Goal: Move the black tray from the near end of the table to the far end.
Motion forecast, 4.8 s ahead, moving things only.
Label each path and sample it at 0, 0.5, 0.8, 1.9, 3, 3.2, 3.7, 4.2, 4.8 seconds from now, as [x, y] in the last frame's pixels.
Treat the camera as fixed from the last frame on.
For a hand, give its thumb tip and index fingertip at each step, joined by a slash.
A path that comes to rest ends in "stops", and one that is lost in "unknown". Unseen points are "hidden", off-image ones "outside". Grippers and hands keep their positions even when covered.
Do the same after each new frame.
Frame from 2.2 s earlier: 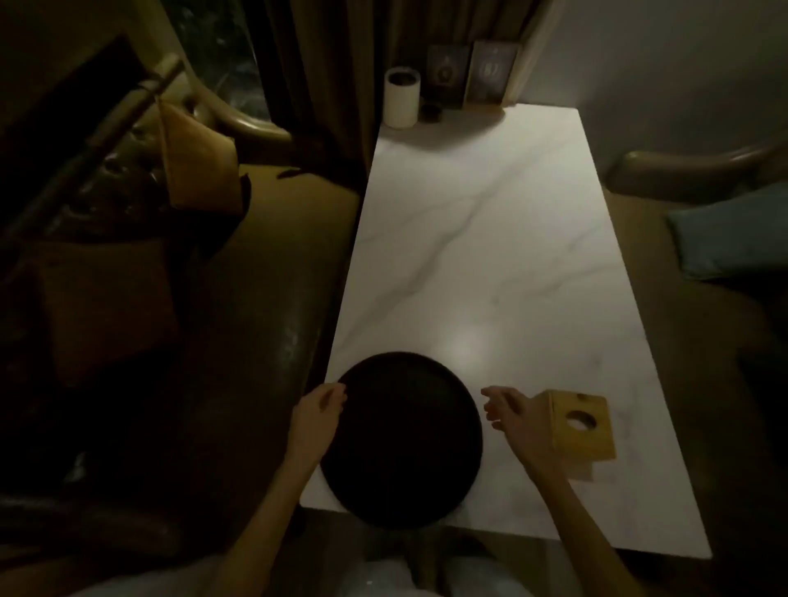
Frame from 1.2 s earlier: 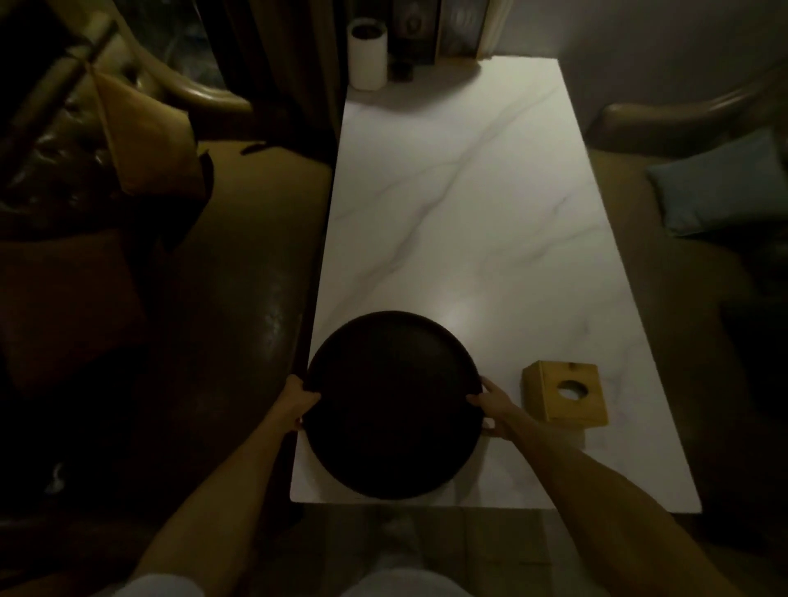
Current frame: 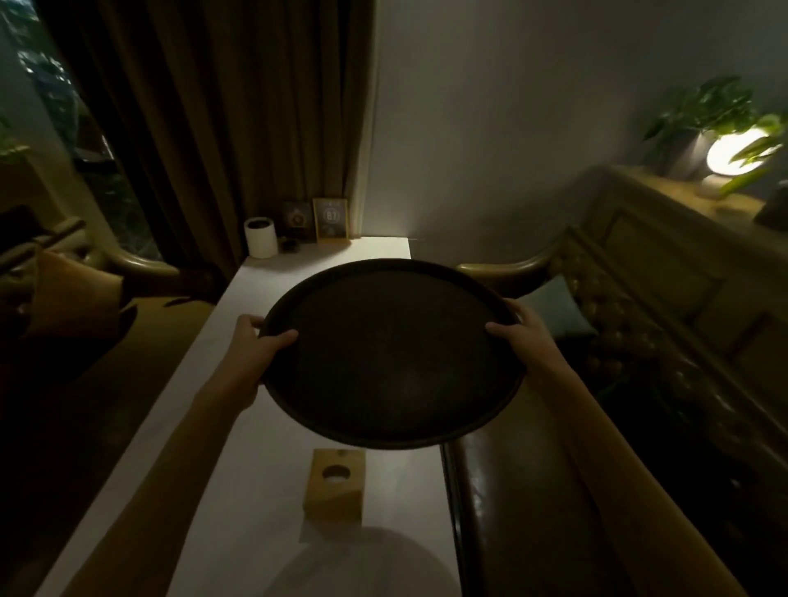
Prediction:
round black tray: [393, 353] [356, 331] [323, 319] [306, 331] [347, 236] [349, 241] [337, 266] [335, 280] [333, 275]
left hand: [297, 332]/[272, 320] [264, 317]/[244, 307] [232, 318]/[208, 315] [267, 339]/[241, 357] [323, 223]/[300, 229] [329, 229]/[305, 234] [322, 251]/[303, 263] [314, 273]/[302, 277] [325, 264]/[305, 269]
right hand: [485, 325]/[495, 300] [438, 292]/[445, 271] [384, 273]/[386, 258] [320, 272]/[306, 263] [365, 198]/[361, 191] [364, 206]/[362, 199] [352, 242]/[351, 235] [349, 253]/[352, 247] [350, 260]/[349, 249]

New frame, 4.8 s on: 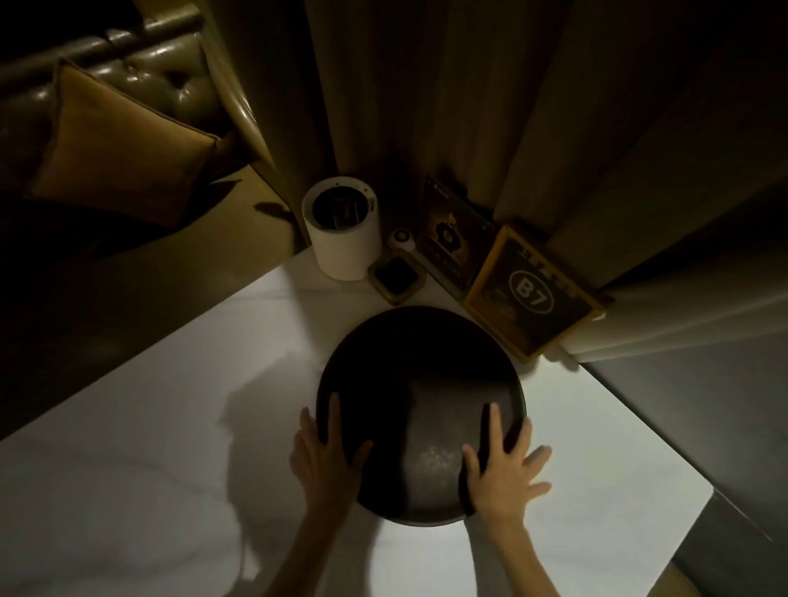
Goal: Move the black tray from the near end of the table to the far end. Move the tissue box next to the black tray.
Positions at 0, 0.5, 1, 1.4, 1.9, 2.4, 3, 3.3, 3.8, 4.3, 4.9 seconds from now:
left hand: [372, 439]/[332, 402] [394, 480]/[356, 436] [399, 478]/[355, 432] [413, 513]/[371, 437] [416, 513]/[367, 436] [330, 513]/[322, 466] unknown
right hand: [466, 446]/[497, 409] [455, 485]/[479, 443] [451, 483]/[478, 437] [430, 506]/[460, 452] [434, 503]/[462, 452] [467, 470]/[476, 472] outside unknown

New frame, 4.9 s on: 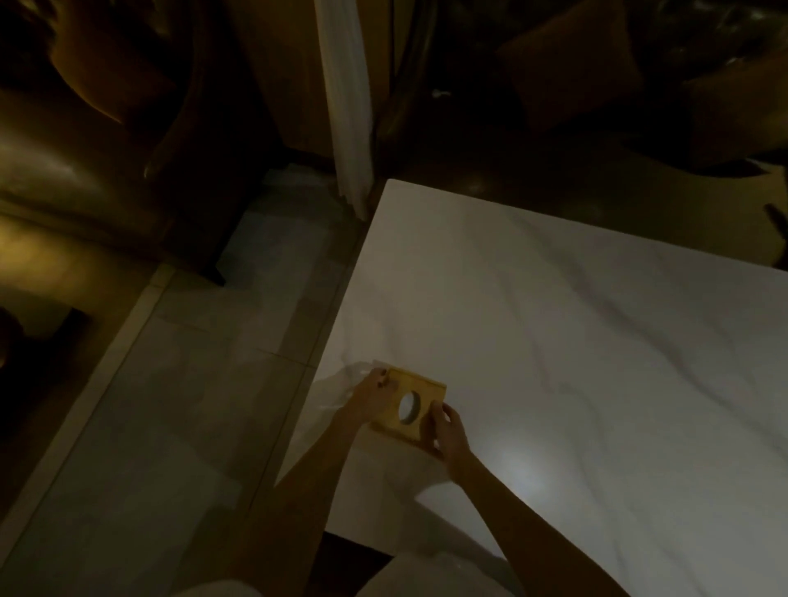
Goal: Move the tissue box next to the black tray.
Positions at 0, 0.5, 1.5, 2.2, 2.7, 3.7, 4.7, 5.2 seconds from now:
wooden tissue box: [409, 406] [415, 404] outside outside outside outside outside outside
right hand: [435, 400]/[436, 405] [444, 398]/[433, 404] outside outside outside outside outside outside

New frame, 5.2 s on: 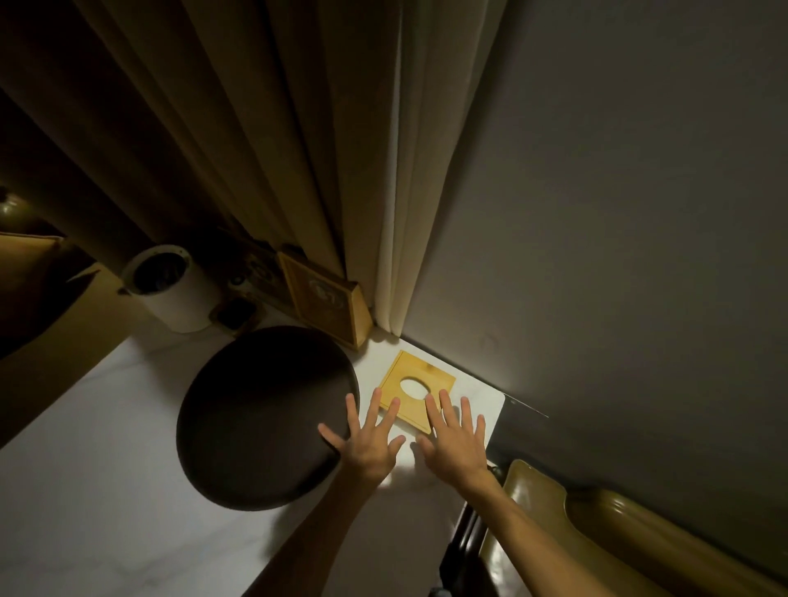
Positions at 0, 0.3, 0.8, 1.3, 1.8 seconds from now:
wooden tissue box: [414, 390] [415, 377] [417, 363] stops
left hand: [410, 434]/[398, 403] [406, 412]/[398, 378] [408, 397]/[399, 365] [406, 394]/[399, 360] [411, 406]/[400, 367]
right hand: [418, 432]/[430, 392] [415, 416]/[430, 379] [419, 401]/[431, 366] [425, 401]/[433, 363] [437, 404]/[438, 363]

